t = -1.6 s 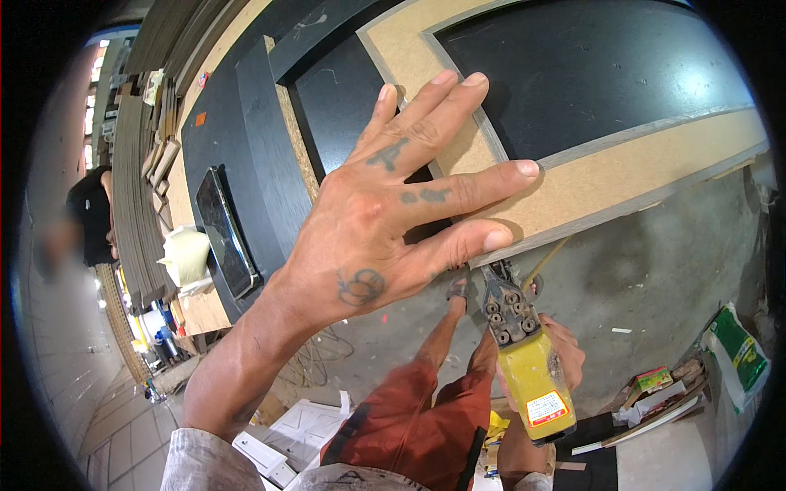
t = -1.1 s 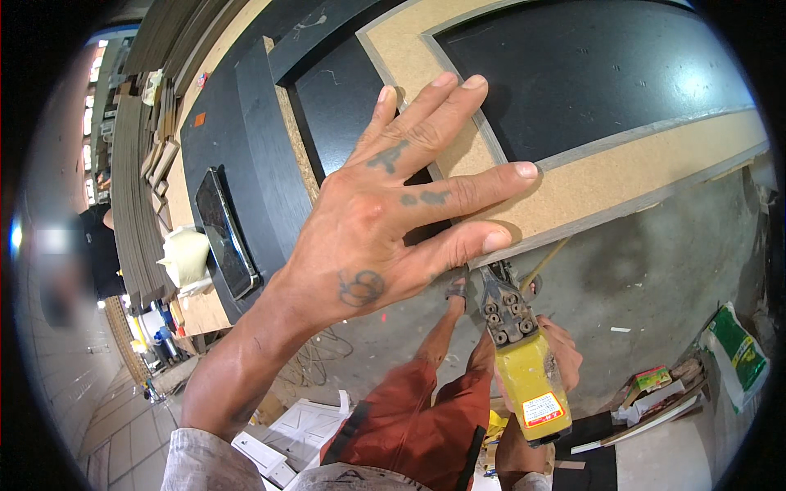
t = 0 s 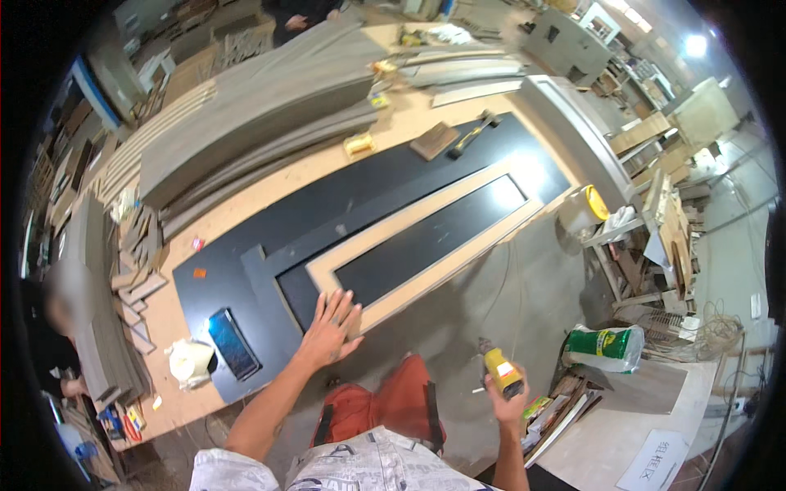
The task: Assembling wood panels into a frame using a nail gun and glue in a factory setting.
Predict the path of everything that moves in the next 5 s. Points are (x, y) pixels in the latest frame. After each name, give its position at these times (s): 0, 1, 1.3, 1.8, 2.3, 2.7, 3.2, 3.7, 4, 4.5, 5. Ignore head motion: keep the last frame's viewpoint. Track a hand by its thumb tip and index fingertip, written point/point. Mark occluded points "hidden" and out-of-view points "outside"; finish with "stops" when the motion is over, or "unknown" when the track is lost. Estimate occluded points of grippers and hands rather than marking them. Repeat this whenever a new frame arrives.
yellow pneumatic nail gun: (500, 368) (526, 162) (526, 162) (520, 162) (535, 155) stops
rectangular wooden frame: (430, 239) (410, 252) (409, 250) (419, 258) (415, 256) (415, 256) (412, 244) (405, 246) (394, 255) (403, 260) (405, 260)
left hand: (359, 341)/(357, 307) (337, 351)/(340, 347) (338, 351)/(343, 346) (327, 369)/(329, 362) (331, 383)/(343, 377) (339, 375)/(345, 369) (337, 348)/(338, 348) (321, 336)/(333, 345) (309, 347)/(325, 353) (310, 348)/(328, 350) (310, 363)/(317, 358)
right hand: (490, 375)/(505, 365) (512, 183)/(518, 166) (512, 196)/(516, 180) (519, 177)/(526, 166) (530, 163)/(534, 156) (543, 181)/(545, 175) (506, 194)/(511, 178) (502, 196)/(506, 182) (496, 198)/(501, 184) (499, 197)/(505, 191) (491, 197)/(503, 195)

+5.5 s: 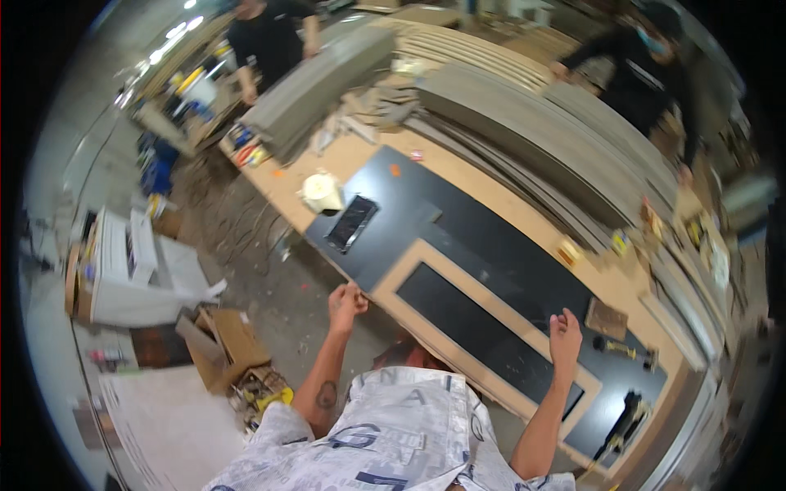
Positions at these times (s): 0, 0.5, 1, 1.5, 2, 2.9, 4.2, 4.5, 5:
cream-colored glue piping bag: (321, 191) (323, 195) (317, 190) (349, 212) (448, 281) (411, 290) (432, 272) (440, 262) (453, 259)
left hand: (352, 281)/(358, 291) (322, 198)/(324, 186) (317, 181)/(319, 177) (327, 192)/(337, 189) (304, 217)/(297, 230) (301, 216)/(290, 231) (302, 218)/(288, 234) (300, 219)/(288, 228) (295, 240)/(301, 247)
right hand: (555, 320)/(564, 313) (447, 317)/(456, 308) (391, 264)/(402, 253) (363, 219)/(385, 189) (448, 270)/(461, 265) (412, 297)/(413, 277) (431, 274)/(434, 256) (440, 263)/(442, 246) (453, 260)/(460, 244)

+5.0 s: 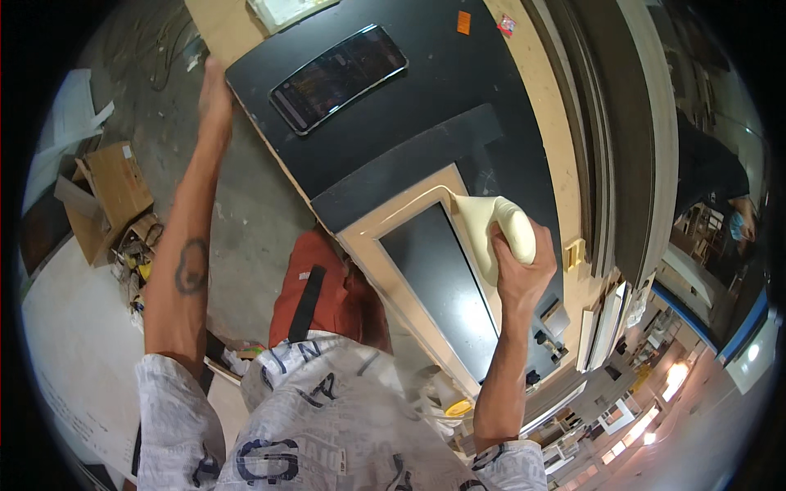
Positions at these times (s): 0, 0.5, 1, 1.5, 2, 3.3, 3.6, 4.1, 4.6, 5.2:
cream-colored glue piping bag: (494, 230) (506, 273) (513, 315) (517, 344) (518, 366) (488, 406) (477, 410) (474, 399) (468, 381) (449, 343)
left hand: (216, 66)/(224, 72) (255, 259)/(254, 260) (270, 260)/(266, 254) (298, 282)/(290, 277) (313, 293)/(300, 282) (313, 276)/(301, 253) (310, 272)/(303, 252) (291, 299)/(278, 283) (263, 295)/(255, 286) (248, 297)/(247, 293)
right hand: (495, 235)/(516, 218) (507, 277)/(526, 264) (515, 316)/(529, 308) (518, 346)/(530, 338) (519, 368)/(529, 362) (489, 407)/(498, 404) (477, 411)/(488, 409) (474, 400)/(486, 396) (468, 382)/(482, 375) (449, 348)/(467, 333)

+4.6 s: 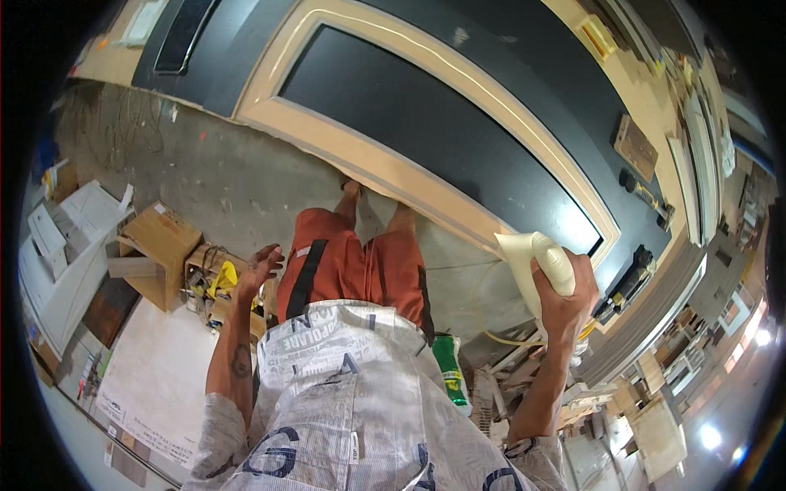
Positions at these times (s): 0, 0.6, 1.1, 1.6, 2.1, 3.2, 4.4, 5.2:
cream-colored glue piping bag: (537, 265) (454, 191) (381, 126) (336, 94) (337, 71) (142, 46) (163, 5) (141, 9)
left hand: (277, 250)/(279, 248) (272, 260)/(278, 260) (275, 262)/(283, 261) (278, 262)/(289, 260) (281, 263)/(292, 263) (140, 93)/(140, 42) (143, 22)/(152, 0) (130, 30)/(134, 19)
right hand: (537, 266)/(555, 249) (454, 198)/(469, 162) (375, 129)/(392, 93) (326, 98)/(346, 60) (326, 73)/(348, 41) (154, 17)/(181, 1) (186, 9)/outside (233, 45)/(253, 32)

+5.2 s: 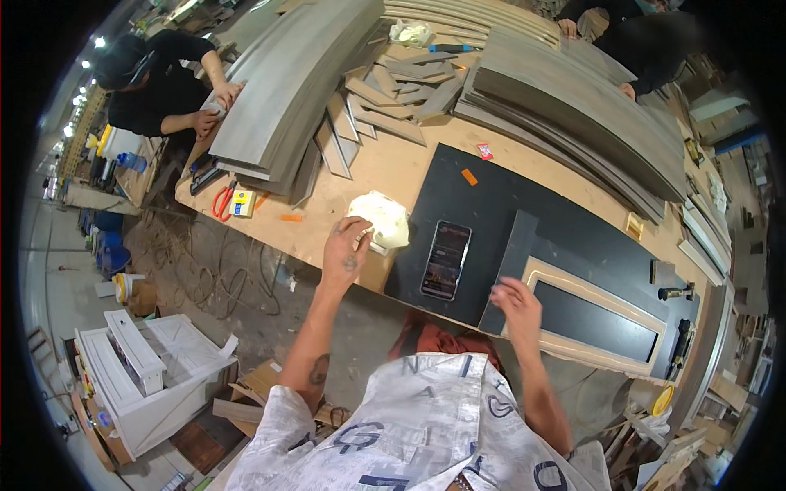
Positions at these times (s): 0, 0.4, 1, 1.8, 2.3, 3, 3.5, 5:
left hand: (364, 235)/(366, 224) (382, 224)/(389, 208) (393, 228)/(394, 213) (391, 225)/(393, 212) (390, 228)/(391, 213) (349, 239)/(344, 225) (483, 365)/(481, 365) (444, 368)/(447, 366)
right hand: (500, 293)/(501, 282) (557, 345)/(559, 337) (534, 342)/(536, 334) unknown

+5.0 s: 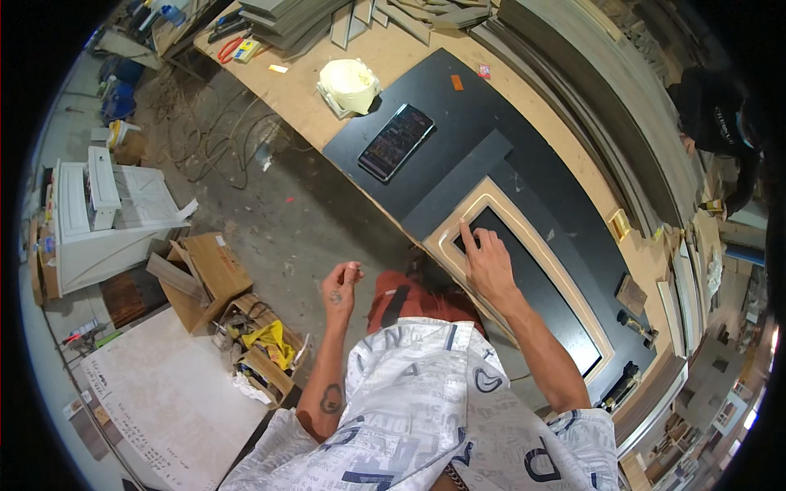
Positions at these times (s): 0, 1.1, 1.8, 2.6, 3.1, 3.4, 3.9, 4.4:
gray wood-grain panel: (614, 92) (614, 92) (614, 92) (614, 92) (614, 92) (610, 88) (595, 121) (559, 167)
left hand: (353, 263)/(360, 266) (363, 254)/(370, 258) (428, 268)/(428, 269) (433, 317)/(425, 324) (558, 141)/(542, 149) (432, 249)/(424, 261) (512, 203)/(511, 202) (625, 180)/(615, 149)
right hand: (472, 255)/(464, 222) (472, 259)/(458, 237) (555, 403)/(565, 401) (552, 405)/(569, 407) (662, 276)/(651, 285) (675, 209)/(670, 220) (610, 270)/(603, 261) (654, 321)/(632, 283)

